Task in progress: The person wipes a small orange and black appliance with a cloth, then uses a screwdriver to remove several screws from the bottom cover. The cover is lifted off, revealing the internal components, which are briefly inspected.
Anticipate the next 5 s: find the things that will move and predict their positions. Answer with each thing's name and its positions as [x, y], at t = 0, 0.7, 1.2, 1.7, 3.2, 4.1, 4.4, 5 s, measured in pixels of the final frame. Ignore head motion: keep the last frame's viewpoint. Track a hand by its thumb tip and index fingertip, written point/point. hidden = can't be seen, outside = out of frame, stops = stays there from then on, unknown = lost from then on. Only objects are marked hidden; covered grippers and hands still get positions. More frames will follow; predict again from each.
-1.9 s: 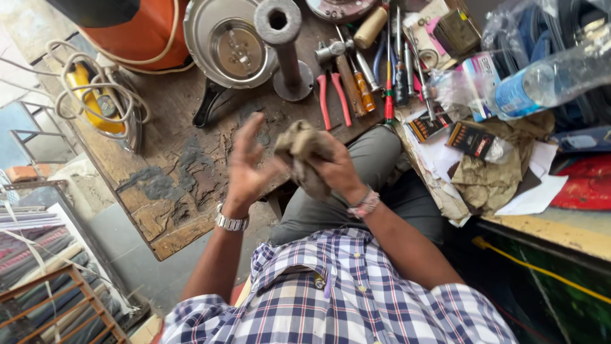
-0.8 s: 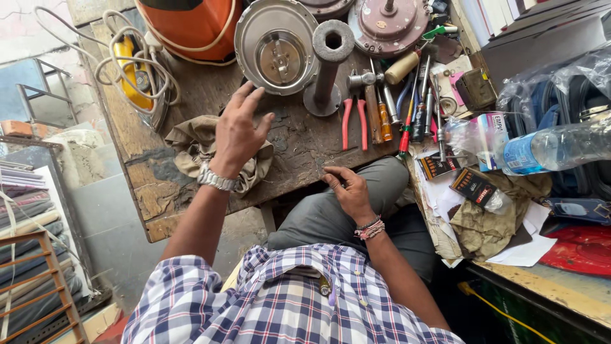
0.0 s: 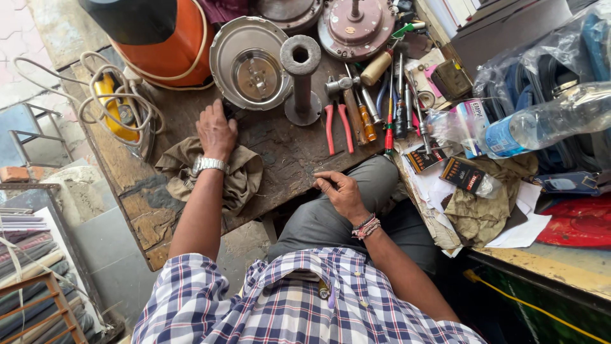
olive-brown cloth rag: [210, 174] [262, 121] [264, 101] [261, 101] [190, 217] stops
steel mixer jar with black handle: [252, 65] [309, 4] [305, 13] [285, 28] [285, 28] [285, 28] [285, 28] hidden
orange and black mixer base with cord: [158, 38] [158, 38] [158, 38] [158, 38] [164, 55] [215, 114] [235, 128] [243, 127]
left hand: [234, 118]/[218, 95] [280, 39]/[268, 9] [311, 16]/outside [275, 129]/[274, 95] [117, 18]/[99, 16] [236, 176]/[192, 153] [269, 187]/[218, 166] [239, 186]/[223, 170]

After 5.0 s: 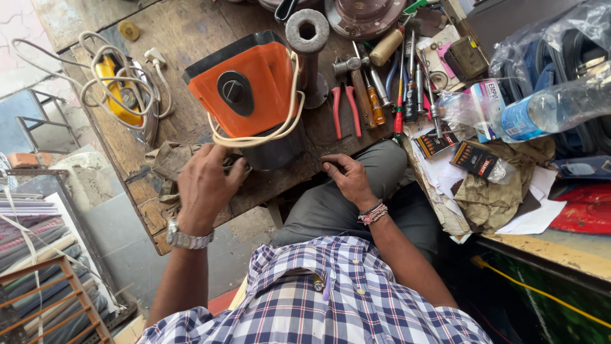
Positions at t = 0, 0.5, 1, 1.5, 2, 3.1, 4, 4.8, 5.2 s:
orange and black mixer base with cord: [248, 100] [249, 98] [239, 108] [261, 126] [244, 117] [251, 113] [238, 109] [305, 184] [250, 148]
left hand: [243, 162]/[227, 145] [229, 98]/[190, 54] [190, 93]/[166, 72] [204, 112]/[219, 117] [182, 109]/[198, 112] [201, 75]/[175, 43] [194, 119]/[205, 116] [248, 166]/[262, 163] [189, 160]/[179, 143]
right hand: [324, 165]/[323, 158] [290, 168]/[304, 129] [306, 174]/[308, 135] [305, 153]/[312, 121] [290, 178]/[298, 141] [279, 188]/[271, 162] [236, 112]/[266, 67] [376, 182]/[355, 171] [317, 147]/[299, 139]

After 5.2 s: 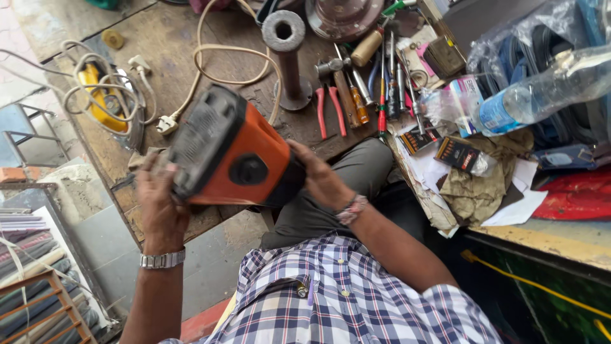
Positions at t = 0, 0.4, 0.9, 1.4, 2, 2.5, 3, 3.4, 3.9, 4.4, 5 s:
orange and black mixer base with cord: [237, 153] [265, 174] [304, 144] [307, 141] [301, 143] [273, 91] [280, 42] stops
flanged metal pipe stand: [287, 57] [287, 57] [287, 57] [291, 47] outside stops
left hand: [176, 168]/[166, 151] [214, 181]/[205, 148] [260, 78]/[250, 60] [300, 89]/[282, 51] [254, 74]/[234, 46] [228, 109]/[210, 63] [263, 97]/[210, 72] [311, 179]/[283, 149] [285, 193]/[275, 152] [282, 199]/[287, 164] [284, 198]/[288, 162]
right hand: [304, 149]/[286, 143] [330, 190]/[321, 146] [343, 165]/[354, 133] [345, 163]/[358, 131] [339, 169]/[355, 132] [307, 142]/[329, 82] [343, 123]/[352, 108] [321, 166]/[317, 158] [360, 162]/[352, 154] [444, 178]/[449, 179] [449, 167]/[455, 175]

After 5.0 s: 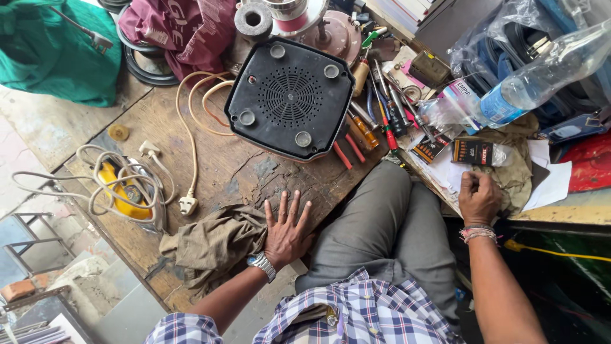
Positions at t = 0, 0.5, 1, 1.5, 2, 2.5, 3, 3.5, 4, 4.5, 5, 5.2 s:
orange and black mixer base with cord: [289, 98] [289, 98] [289, 98] [289, 98] [284, 95] [284, 96] [284, 97] [290, 94] [290, 93] [292, 96] [300, 115] [301, 115]
orange-handled screwdriver: [358, 122] [358, 122] [358, 122] [358, 122] [358, 122] [359, 124] [381, 108] [506, 47] [430, 45] [432, 44] [506, 93] [509, 95]
left hand: [313, 237]/[308, 201] [313, 237]/[309, 200] [312, 236]/[304, 202] [306, 214]/[288, 192] [330, 149]/[308, 113] [324, 146]/[306, 115] [306, 165]/[297, 121] [344, 133]/[324, 107] [344, 134]/[324, 108] [345, 136]/[325, 111] [351, 163]/[336, 139] [350, 164]/[337, 140]
right hand: [462, 166]/[470, 171] [465, 166]/[470, 170] [458, 167]/[464, 170] [442, 172]/[446, 167] [360, 149]/[364, 136] [356, 147]/[365, 128] [381, 123]/[389, 108] [568, 14]/[501, 2] [451, 4]/[388, 27] [420, 43]/[433, 0] [534, 91]/outside [537, 95]/outside

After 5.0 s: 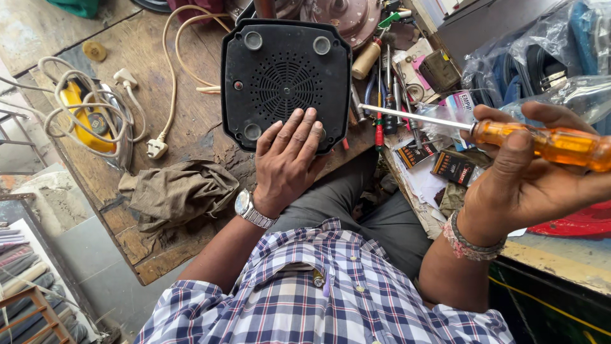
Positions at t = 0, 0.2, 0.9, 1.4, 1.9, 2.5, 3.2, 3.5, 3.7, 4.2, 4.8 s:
orange and black mixer base with cord: [285, 88] [287, 88] [280, 66] stops
orange-handled screwdriver: [487, 132] [490, 134] [439, 141] [326, 175] [370, 142] [368, 152] [345, 158] [408, 109] [372, 66] [350, 51] [363, 71]
left hand: [328, 151]/[319, 123] [327, 151]/[320, 124] [326, 129]/[315, 98] [318, 178]/[322, 166] [276, 152]/[268, 147] [287, 171]/[288, 159] [311, 171]/[316, 156] [320, 118]/[324, 104] [335, 102]/[336, 87] [333, 110]/[331, 98] [338, 113]/[331, 100]
right hand: [523, 131]/outside [525, 136]/outside [473, 145]/[552, 130] [356, 165]/[354, 148] [398, 147]/[430, 121] [389, 147]/[418, 111] [363, 160]/[388, 123] [422, 116]/[516, 66] [368, 77]/[426, 10] [332, 53]/outside [402, 11]/[388, 15]

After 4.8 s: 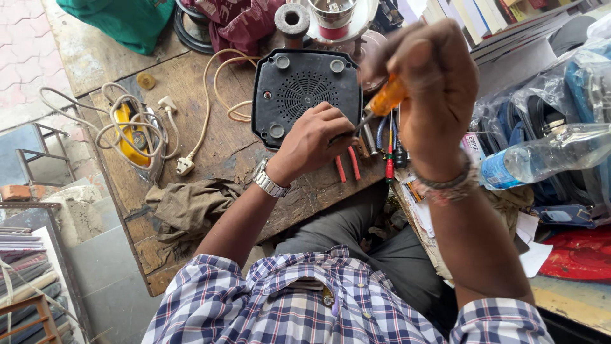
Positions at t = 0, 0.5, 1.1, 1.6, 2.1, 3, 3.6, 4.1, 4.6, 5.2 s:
orange-handled screwdriver: [379, 105] [375, 101] [373, 100] [382, 107] [383, 116] [377, 108] [392, 77] [371, 92] [377, 88] [384, 82]
left hand: [355, 146]/[349, 133] [346, 159]/[352, 131] [347, 159]/[350, 131] [348, 163]/[347, 133] [349, 164]/[350, 125] [349, 164]/[350, 138] [348, 160]/[352, 132] [347, 160]/[340, 136] [350, 155]/[342, 137] [349, 142]/[342, 132]
right hand: [412, 62]/[401, 65] [388, 44]/[375, 68] [389, 37]/[381, 47] [397, 45]/[383, 59] [424, 50]/[402, 61] [401, 38]/[384, 50] [381, 42]/[367, 69] [379, 33]/[354, 52] [395, 31]/[383, 54] [410, 12]/[382, 34]

